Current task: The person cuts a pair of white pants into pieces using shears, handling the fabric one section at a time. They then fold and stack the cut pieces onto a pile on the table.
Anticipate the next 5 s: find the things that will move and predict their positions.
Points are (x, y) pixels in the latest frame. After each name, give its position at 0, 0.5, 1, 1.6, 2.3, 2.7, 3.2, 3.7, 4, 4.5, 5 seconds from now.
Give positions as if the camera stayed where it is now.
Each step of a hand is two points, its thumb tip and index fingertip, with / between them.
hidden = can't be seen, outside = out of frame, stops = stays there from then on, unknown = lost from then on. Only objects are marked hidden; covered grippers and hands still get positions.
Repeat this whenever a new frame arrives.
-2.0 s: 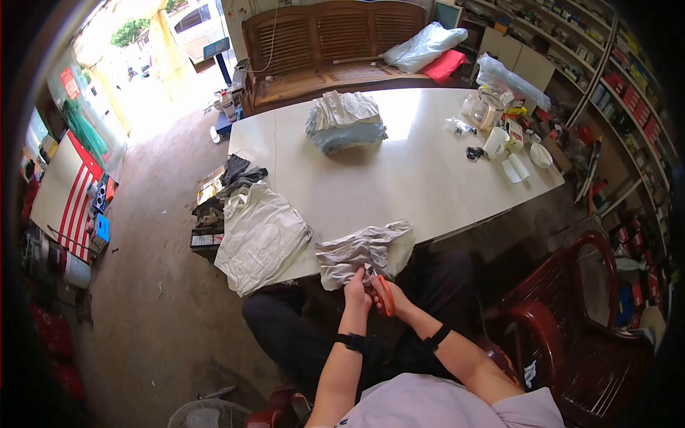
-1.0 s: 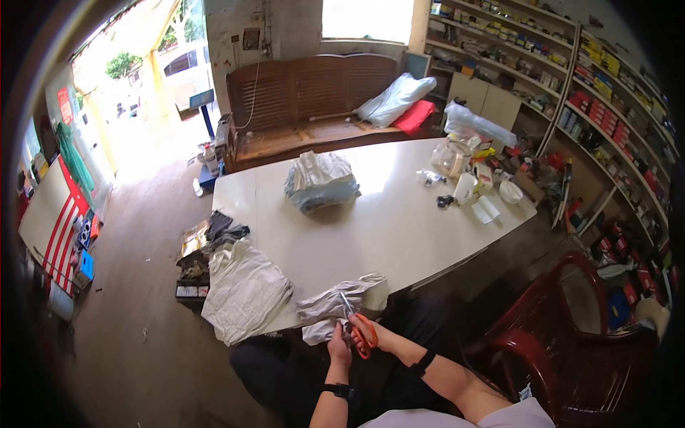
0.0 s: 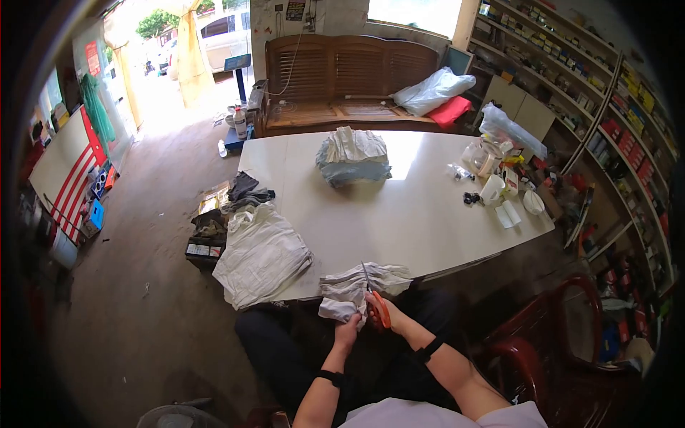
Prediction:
orange-handled shears: (374, 299) (372, 306) (375, 309) (370, 303) (371, 303) (367, 304) (367, 297) (393, 293) (400, 292) (408, 290) (426, 270)
white pant leg fabric: (361, 289) (359, 294) (361, 297) (359, 295) (355, 301) (353, 300) (354, 302) (358, 304) (366, 303) (359, 298) (365, 321)
left hand: (357, 314)/(357, 311) (352, 320)/(355, 319) (353, 319)/(357, 318) (357, 321)/(363, 321) (363, 328)/(359, 322) (360, 331)/(362, 329) (360, 334)/(362, 332) (364, 337)/(360, 326) (378, 341)/(374, 328) (368, 331)/(364, 319) (357, 315)/(358, 308)
right hand: (366, 293)/(372, 308) (369, 295)/(364, 317) (377, 296)/(365, 316) (361, 301)/(367, 319) (364, 297)/(363, 314) (359, 300)/(365, 315) (358, 289)/(364, 305) (395, 283)/(382, 305) (401, 281)/(393, 294) (409, 275)/(400, 298) (429, 259)/(421, 277)

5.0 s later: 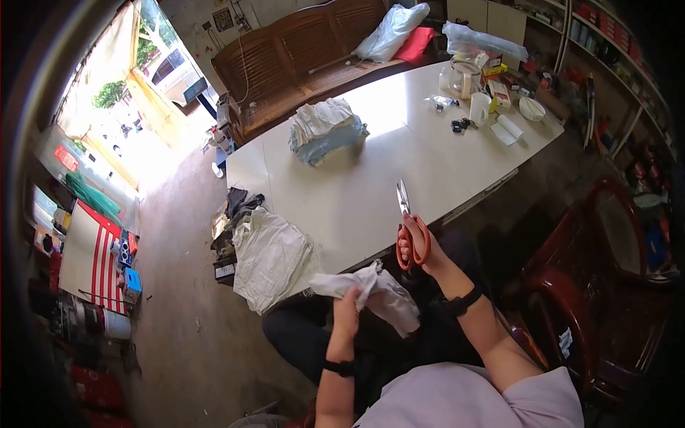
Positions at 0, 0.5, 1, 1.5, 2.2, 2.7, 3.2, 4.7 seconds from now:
orange-handled shears: (409, 227) (432, 190) (435, 177) (436, 175) stops
white pant leg fabric: (369, 293) (332, 215) (312, 185) (342, 228) (354, 211) (323, 84) (318, 115) (326, 141)
left hand: (358, 290)/(359, 282) (314, 216)/(317, 213) (303, 172)/(305, 173) (344, 252)/(348, 255) (333, 219)/(325, 217) (314, 84)/(309, 82) (329, 129)/(323, 118) (333, 153)/(333, 155)
right hand: (408, 214)/(406, 235) (417, 190)/(425, 202) (438, 186)/(443, 179) (442, 182)/(446, 176) (440, 175)/(449, 171) stops

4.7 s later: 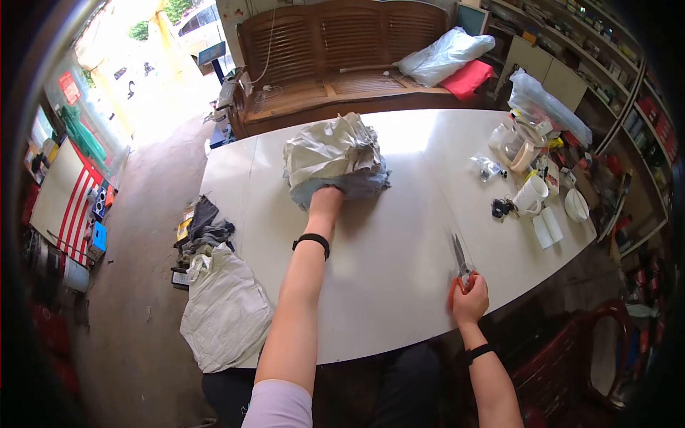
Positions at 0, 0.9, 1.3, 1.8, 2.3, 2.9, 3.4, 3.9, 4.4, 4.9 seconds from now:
orange-handled shears: (462, 274) (462, 277) (462, 274) (480, 288) (365, 374) (402, 329) (410, 376) (388, 406) (382, 403) (385, 407)
white pants top section: (225, 310) (218, 312) (285, 321) (296, 321) (293, 332) (287, 324) (288, 339) (296, 330) (295, 331) (294, 341)
left hand: (336, 200)/(336, 201) (253, 338)/(242, 326) (324, 354)/(325, 342) (293, 370)/(289, 356) (226, 353)/(233, 350) (228, 360)/(218, 354) (339, 382)/(340, 372) (370, 366)/(367, 358) (380, 366)/(378, 362) (381, 378)/(379, 374)
right hand: (461, 282)/(471, 281) (459, 285)/(470, 282) (459, 284)/(471, 281) (470, 294)/(474, 300) (346, 375)/(370, 372) (383, 335)/(395, 335) (400, 373)/(394, 381) (393, 401)/(372, 411) (388, 395)/(371, 405) (393, 396)/(369, 407)

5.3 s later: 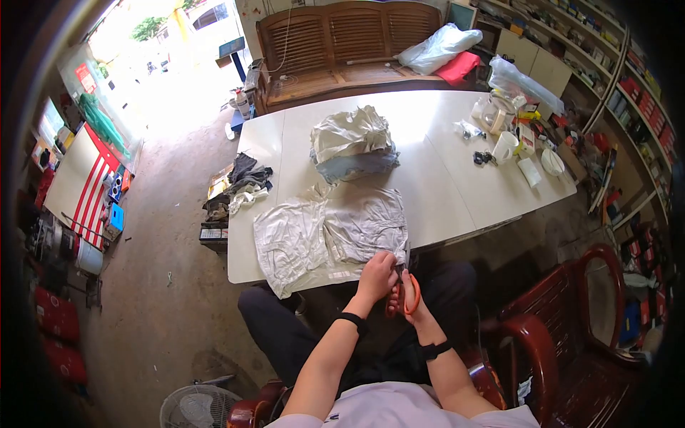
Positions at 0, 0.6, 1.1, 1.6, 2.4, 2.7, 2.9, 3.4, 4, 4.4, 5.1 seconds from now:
orange-handled shears: (406, 288) (402, 290) (398, 303) (404, 302) (402, 298) (407, 290) (407, 291) (393, 295) (363, 289) (375, 299) (372, 281)
white pants top section: (329, 235) (329, 237) (328, 239) (329, 238) (337, 236) (341, 240) (341, 240) (344, 235) (317, 241) (308, 244) (296, 245)
left hand: (395, 270)/(393, 263) (395, 270)/(394, 269) (390, 269)/(397, 286) (393, 271)/(394, 273) (391, 267)/(396, 277) (392, 275)/(388, 292) (390, 274)/(389, 293) (384, 280)/(366, 270) (354, 283)/(352, 277) (365, 299)/(350, 273) (357, 284)/(358, 279)
right hand: (407, 271)/(397, 291) (407, 273)/(398, 292) (403, 288)/(393, 307) (408, 291)/(395, 305) (409, 285)/(397, 305) (417, 278)/(395, 295) (416, 277)/(397, 296) (387, 282)/(390, 296) (351, 289)/(360, 297) (357, 291)/(370, 304) (361, 273)/(372, 292)

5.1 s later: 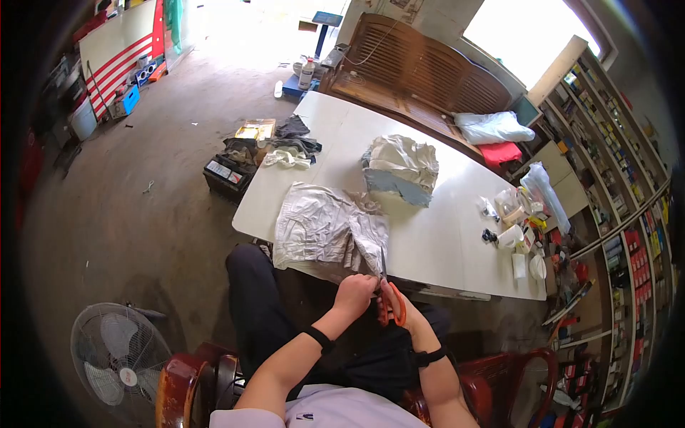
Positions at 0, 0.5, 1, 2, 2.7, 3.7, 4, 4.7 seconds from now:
orange-handled shears: (389, 291) (381, 296) (381, 286) (385, 286) (405, 276) (413, 289) (427, 303) (377, 306)
white pants top section: (332, 228) (331, 229) (331, 230) (334, 233) (340, 236) (356, 235) (366, 234) (366, 236)
left hand: (370, 288)/(373, 284) (369, 287)/(359, 268) (366, 288)/(366, 287) (374, 275)/(373, 274) (384, 290)/(387, 285) (413, 231)/(410, 228) (381, 271)/(382, 256) (361, 274)/(366, 266)
right hand: (384, 280)/(382, 301) (374, 285)/(377, 304) (377, 280)/(375, 298) (386, 277)/(375, 294) (407, 266)/(399, 283) (418, 284)/(403, 292) (428, 298)/(415, 306) (373, 301)/(365, 316)

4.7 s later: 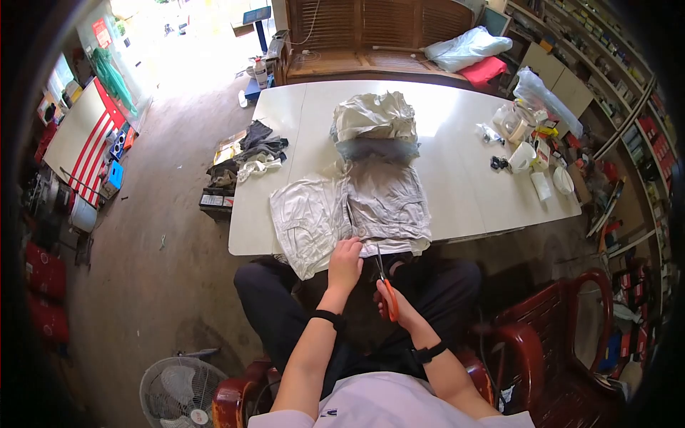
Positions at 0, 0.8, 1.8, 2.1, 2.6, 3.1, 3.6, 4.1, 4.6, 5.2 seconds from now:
orange-handled shears: (385, 285) (383, 273) (380, 281) (379, 275) (375, 279) (375, 276) (376, 271) (373, 274) (375, 262) (374, 257)
white pants top section: (350, 216) (349, 218) (348, 220) (348, 223) (348, 224) (351, 226) (351, 226) (350, 227) (347, 229) (346, 234)
left hand: (360, 257)/(361, 247) (369, 261)/(371, 256) (358, 247)/(362, 248) (359, 250)/(367, 256) (363, 244)/(365, 249) (366, 249)/(363, 248) (367, 255)/(368, 258) (363, 256)/(366, 258) (363, 261)/(363, 262) (360, 270)/(362, 272)
right hand: (379, 281)/(377, 298) (379, 267)/(378, 286) (375, 275)/(373, 290) (372, 263)/(369, 282) (366, 273)/(372, 290) (367, 268)/(372, 286) (369, 259)/(370, 280) (366, 267)/(371, 286) (366, 252)/(371, 273) (366, 246)/(370, 268)

